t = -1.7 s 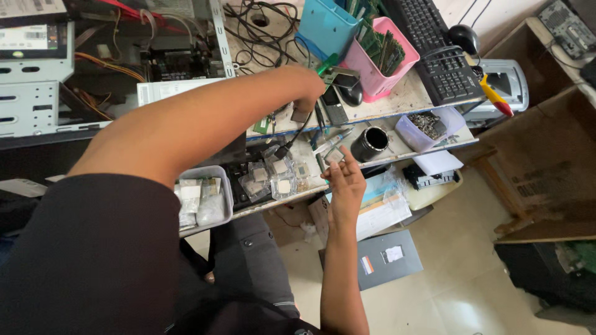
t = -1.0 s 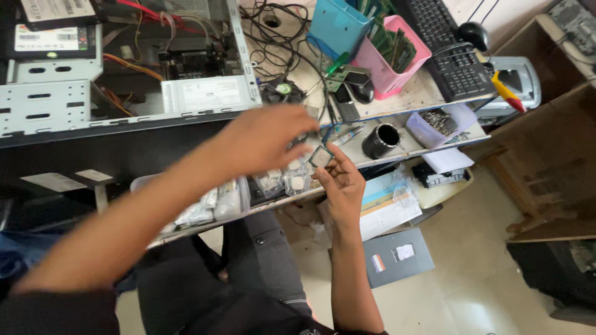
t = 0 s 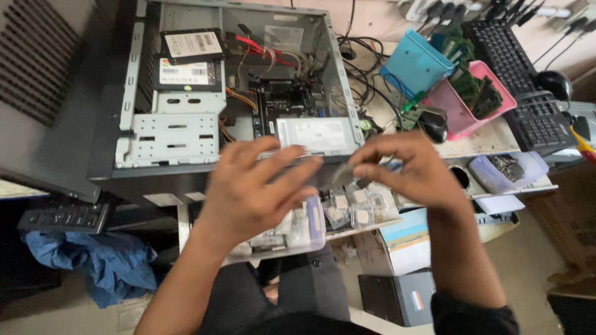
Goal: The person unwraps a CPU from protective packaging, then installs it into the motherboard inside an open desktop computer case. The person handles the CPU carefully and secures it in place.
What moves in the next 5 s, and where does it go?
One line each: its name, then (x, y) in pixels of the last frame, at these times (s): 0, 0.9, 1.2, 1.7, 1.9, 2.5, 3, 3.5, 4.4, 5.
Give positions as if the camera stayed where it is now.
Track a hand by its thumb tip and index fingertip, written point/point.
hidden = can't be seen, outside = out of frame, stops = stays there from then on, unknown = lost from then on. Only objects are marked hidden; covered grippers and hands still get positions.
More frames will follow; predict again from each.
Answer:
square silver CPU: (343, 175) (262, 72) (271, 77) (267, 79) (267, 79) (264, 79) (264, 79) (264, 80) (267, 84) (268, 86)
left hand: (308, 190)/(308, 166) (229, 123)/(210, 116) (236, 125)/(212, 122) (246, 147)/(222, 145) (239, 151)/(236, 142) (244, 161)/(230, 146) (247, 158)/(222, 152) (245, 156)/(222, 150) (241, 140)/(214, 138) (236, 133)/(211, 128)
right hand: (358, 173)/(355, 165) (270, 67)/(266, 65) (277, 73)/(275, 72) (278, 75)/(275, 76) (278, 75)/(277, 76) (274, 76)/(273, 77) (272, 77)/(271, 77) (275, 75)/(271, 79) (274, 72)/(266, 79) (272, 87)/(270, 82)

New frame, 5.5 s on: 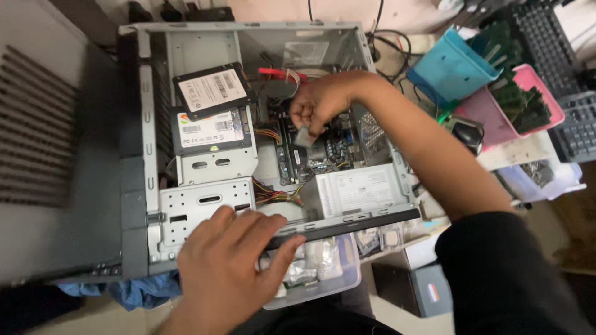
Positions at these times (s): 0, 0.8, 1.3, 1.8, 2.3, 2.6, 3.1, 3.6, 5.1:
square silver CPU: (304, 137) (318, 110) (327, 144) stops
left hand: (302, 235)/(282, 221) (320, 93)/(310, 88) (307, 77)/(295, 73) (308, 78)/(293, 78) stops
right hand: (316, 139)/(310, 130) (327, 110)/(318, 95) (329, 136)/(322, 130) (330, 147)/(323, 138) (329, 145)/(321, 137) (328, 143)/(322, 136) (328, 143)/(322, 138) (329, 142)/(321, 135) (327, 132)/(318, 130)

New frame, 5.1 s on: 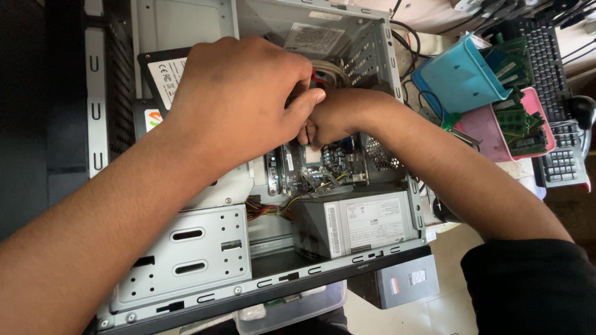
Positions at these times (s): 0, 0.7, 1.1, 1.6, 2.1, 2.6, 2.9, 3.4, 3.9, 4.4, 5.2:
bundle of red and white cables: (321, 76) (321, 76) (321, 76) (321, 76) (321, 76) (321, 76) (364, 79) (413, 93) (402, 100) (390, 94) (395, 111)
metal CPU socket load plate with lever: (317, 177) (317, 177) (317, 177) (317, 177) (317, 177) (317, 177) (328, 175) (340, 161) (338, 158) (346, 163) (332, 161)
left hand: (315, 98)/(295, 96) (315, 96)/(298, 90) (317, 94)/(296, 87) (316, 96)/(293, 89) (322, 100)/(297, 93) (306, 165)/(307, 166) (320, 181)/(320, 181) (343, 172)/(339, 170) (334, 165)/(331, 149) (345, 197)/(349, 183) (331, 155)/(317, 135)
right hand: (319, 146)/(309, 143) (321, 149)/(313, 141) (320, 151)/(314, 141) (320, 150)/(312, 143) (329, 154)/(326, 155) (329, 133)/(319, 121) (334, 126)/(334, 117) (360, 109)/(360, 104) (362, 108)/(366, 103) (358, 107)/(359, 102) (375, 91)/(374, 94)

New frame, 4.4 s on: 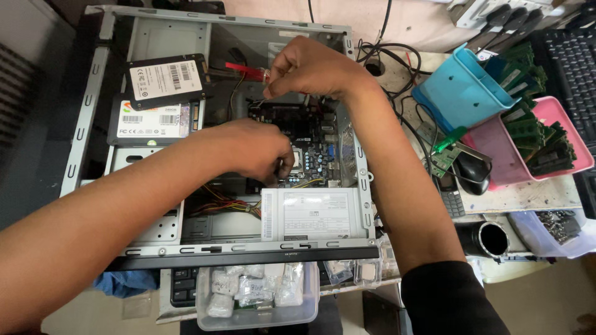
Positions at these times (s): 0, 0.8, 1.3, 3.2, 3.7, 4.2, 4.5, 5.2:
open desktop computer case: (222, 140) (222, 140) (222, 140) (222, 140) (222, 140) (222, 140) (222, 140) (204, 152)
black power cable with plug: hidden hidden hidden (371, 268) (378, 265) (359, 258) (353, 259) hidden
bundle of red and white cables: (264, 75) (276, 89) (284, 86) (252, 92) stops
metal CPU socket load plate with lever: (292, 163) (290, 162) (294, 162) (275, 169) stops
left hand: (267, 188)/(277, 176) (280, 155)/(268, 136) (281, 153)/(283, 159) (106, 272)/(95, 268) (111, 265)/(105, 265) (110, 264)/(103, 262) (108, 257)/(102, 252) outside/(50, 217)
right hand: (270, 98)/(276, 95) (277, 81)/(282, 86) (288, 81)/(290, 84) (381, 248)/(390, 248) (386, 273)/(389, 265) (376, 265)/(374, 264) (366, 269)/(363, 268) (294, 311)/(314, 259)

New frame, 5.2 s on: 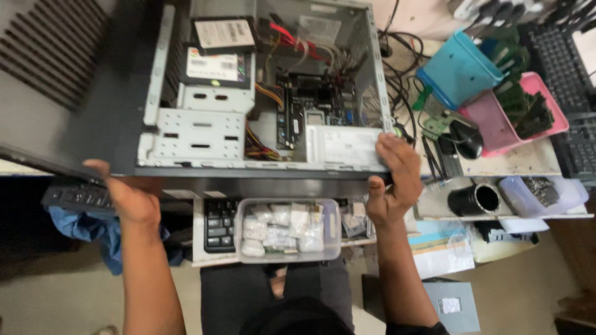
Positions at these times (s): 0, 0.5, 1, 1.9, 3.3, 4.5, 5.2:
open desktop computer case: (256, 93) (263, 98) (253, 108) (275, 132) (348, 176) (329, 174) (317, 167)
left hand: (90, 170)/(123, 139) (93, 162)/(136, 132) (85, 159)/(127, 130) (194, 176)/(195, 157) unknown
right hand: (375, 177)/(382, 148) (353, 164)/(354, 147) (344, 175)/(345, 162) (355, 207)/(370, 189) (384, 244)/(393, 245) stops

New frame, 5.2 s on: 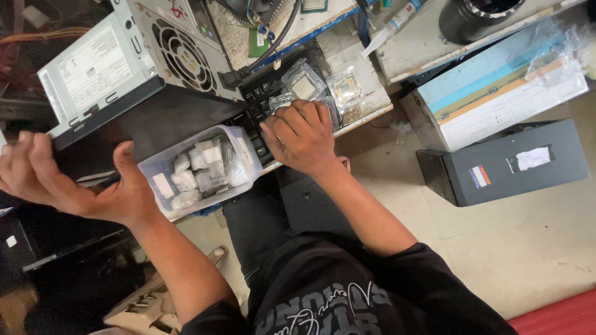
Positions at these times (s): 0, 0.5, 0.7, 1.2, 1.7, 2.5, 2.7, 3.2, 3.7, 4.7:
open desktop computer case: (84, 70) (84, 71) (83, 71) (39, 112) (52, 144) (55, 150) stops
white plastic-wrapped packet: (237, 169) (237, 169) (237, 169) (237, 169) (237, 169) (219, 178) (216, 183) (192, 198) (200, 179) (156, 216)
left hand: (135, 141)/(47, 137) (136, 144)/(47, 139) (134, 147)/(53, 139) (109, 146)/(45, 135) (60, 176)/outside (79, 250)/(87, 229) (80, 252)/(82, 233) (84, 257)/(89, 237) (107, 239)/(107, 226) (129, 228)/(121, 225)
right hand: (265, 122)/(271, 121) (265, 123)/(271, 123) (263, 125)/(266, 124) (231, 86)/(211, 68) (244, 86)/(242, 69) (174, 207)/(179, 204) (178, 212)/(178, 210) (164, 226)/(151, 223) (178, 194)/(183, 186) outside

